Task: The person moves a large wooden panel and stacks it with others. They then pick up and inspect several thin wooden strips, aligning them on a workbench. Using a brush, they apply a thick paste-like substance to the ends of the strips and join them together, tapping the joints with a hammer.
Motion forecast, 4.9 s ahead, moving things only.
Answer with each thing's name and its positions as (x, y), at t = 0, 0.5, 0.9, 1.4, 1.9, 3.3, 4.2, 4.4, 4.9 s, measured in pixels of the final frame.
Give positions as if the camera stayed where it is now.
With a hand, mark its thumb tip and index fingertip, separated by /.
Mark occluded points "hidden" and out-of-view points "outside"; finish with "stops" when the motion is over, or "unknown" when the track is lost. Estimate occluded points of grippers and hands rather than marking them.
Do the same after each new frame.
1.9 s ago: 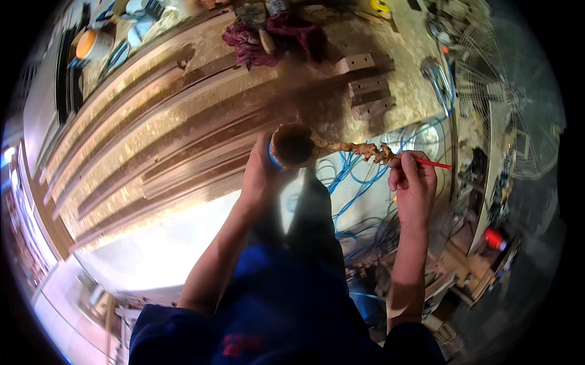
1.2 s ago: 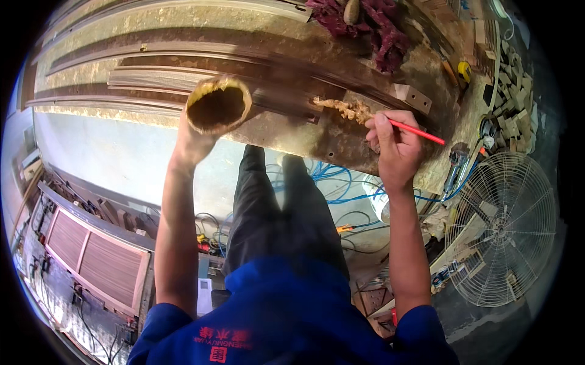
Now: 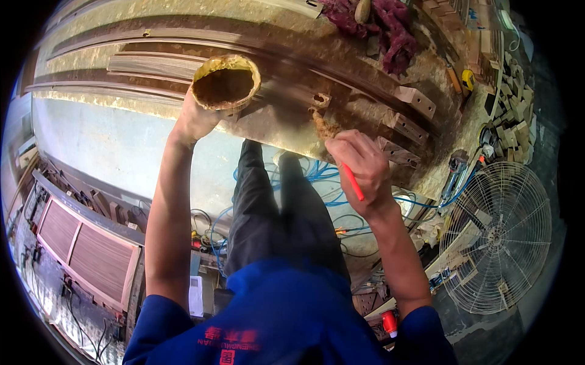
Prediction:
blue glue cup: (225, 84) (226, 85) (223, 82) (227, 86) (227, 84) (228, 84) (387, 147) (473, 147) (466, 112)
red-handled glue brush: (338, 155) (381, 123) (381, 121) (393, 126) (348, 109) (382, 127) (449, 225) (489, 211) (482, 131)
left hand: (241, 104)/(235, 70) (243, 105)/(236, 72) (238, 103)/(234, 74) (239, 107)/(233, 74) (246, 103)/(239, 66) (244, 105)/(237, 70) (348, 158)/(355, 107) (424, 159)/(437, 118) (436, 106)/(446, 95)
right hand: (337, 147)/(336, 144) (394, 117)/(393, 130) (389, 114)/(388, 129) (393, 118)/(394, 128) (343, 104)/(347, 105) (394, 124)/(392, 132) (443, 225)/(456, 222) (486, 214)/(492, 210) (482, 131)/(482, 131)

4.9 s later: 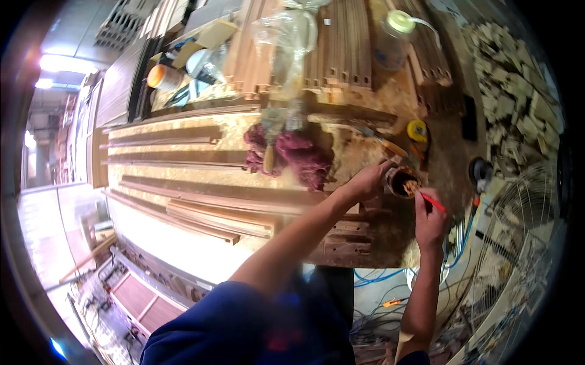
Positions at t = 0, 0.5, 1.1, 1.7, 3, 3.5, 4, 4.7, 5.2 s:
red-handled glue brush: (421, 193) (423, 195) (421, 194) (420, 193) (437, 195) (455, 215) (421, 252) (420, 256) (414, 243)
wooden rail with tenon ends: (242, 46) (242, 46) (245, 38) (244, 36) (231, 114) (297, 147) (310, 142) (326, 139) (326, 141)
left hand: (385, 184)/(394, 165) (261, 90)/(236, 88) (240, 82)/(236, 77) (237, 90)/(233, 71) (233, 171)/(243, 152) (305, 177)/(317, 161) (311, 162)/(328, 142) (334, 149)/(341, 153) (342, 146)/(340, 151)
right hand: (420, 194)/(420, 193) (425, 196)/(426, 195) (428, 199)/(429, 200) (425, 196)/(427, 197) (436, 192)/(436, 195) (463, 215)/(460, 214) (445, 243)/(440, 251) (449, 259)/(446, 261) (430, 247)/(432, 244)

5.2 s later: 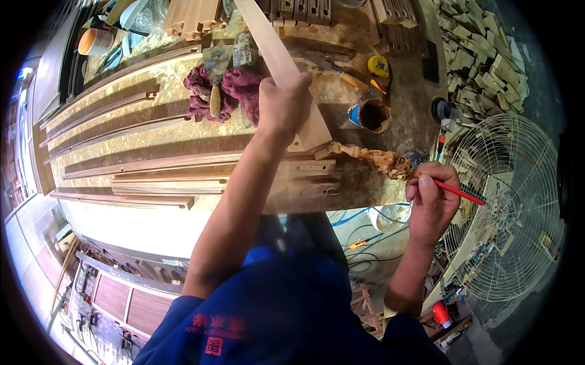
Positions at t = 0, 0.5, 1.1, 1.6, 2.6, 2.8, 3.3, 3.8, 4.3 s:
red-handled glue brush: (411, 171) (400, 152) (419, 135) (368, 122) (368, 122) (368, 122) (368, 122) (368, 122) hidden
wooden rail with tenon ends: (284, 73) (282, 71) (301, 76) (54, 237) (48, 209) (50, 202) stops
wooden mallet: hidden hidden hidden hidden (241, 157) (225, 218) (231, 236) (212, 237) (39, 269)
left hand: (306, 74)/(302, 81) (310, 74)/(302, 81) (294, 97)/(289, 92) (54, 259)/(54, 211) (72, 193)/(63, 191) (79, 183)/(72, 180) (85, 179)/(79, 176) (90, 174)/(84, 171) (103, 179)/(100, 173)
right hand: (421, 177)/(422, 174) (418, 140)/(419, 158) (415, 131)/(417, 138) (301, 149)/(305, 145) (233, 175)/(242, 180) (217, 234)/(227, 234) (222, 253)/(231, 251) (207, 254)/(216, 253) (53, 288)/(44, 263)

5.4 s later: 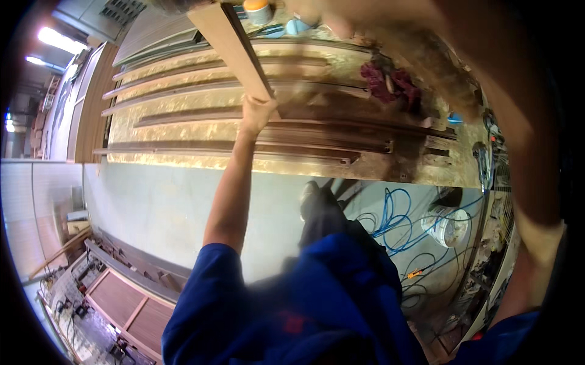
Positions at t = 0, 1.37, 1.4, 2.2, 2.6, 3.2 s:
wooden rail with tenon ends: (245, 59) hidden hidden (231, 85) stops
left hand: (275, 97)/(273, 97) (362, 47)/(350, 15) (329, 39)/(312, 5) (44, 279)/(35, 281) unknown
right hand: (250, 22)/outside (441, 143)/(442, 137) (434, 138)/(435, 131) (210, 182)/(208, 165) (201, 168)/(207, 154) (190, 29)/(210, 21)

